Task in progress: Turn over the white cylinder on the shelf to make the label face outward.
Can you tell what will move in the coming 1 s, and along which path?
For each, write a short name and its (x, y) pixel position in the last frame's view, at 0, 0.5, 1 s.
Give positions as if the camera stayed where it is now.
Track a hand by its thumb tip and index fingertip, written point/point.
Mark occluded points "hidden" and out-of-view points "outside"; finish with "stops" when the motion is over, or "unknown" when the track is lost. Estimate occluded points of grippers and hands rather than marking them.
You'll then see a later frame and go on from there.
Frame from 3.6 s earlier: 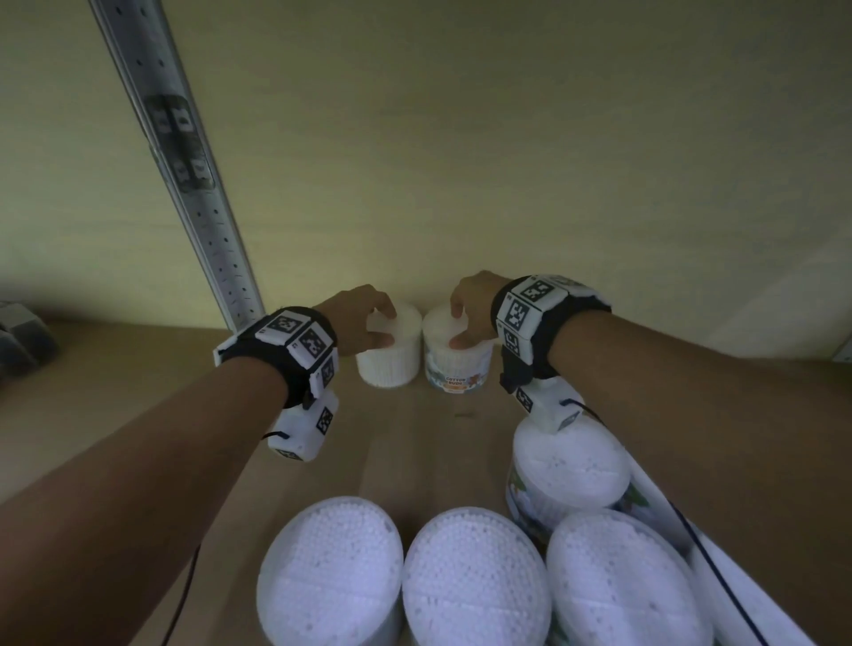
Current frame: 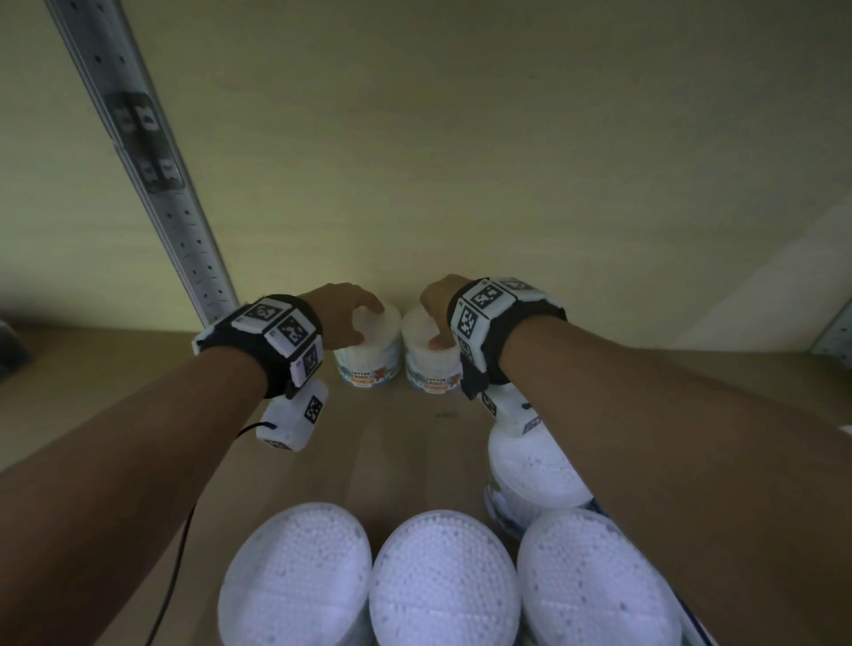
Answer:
white cylindrical cotton swab container: (369, 349) (359, 379) (335, 451)
left hand: (363, 330)/(380, 302) (361, 361)/(370, 319) (337, 434)/(354, 366)

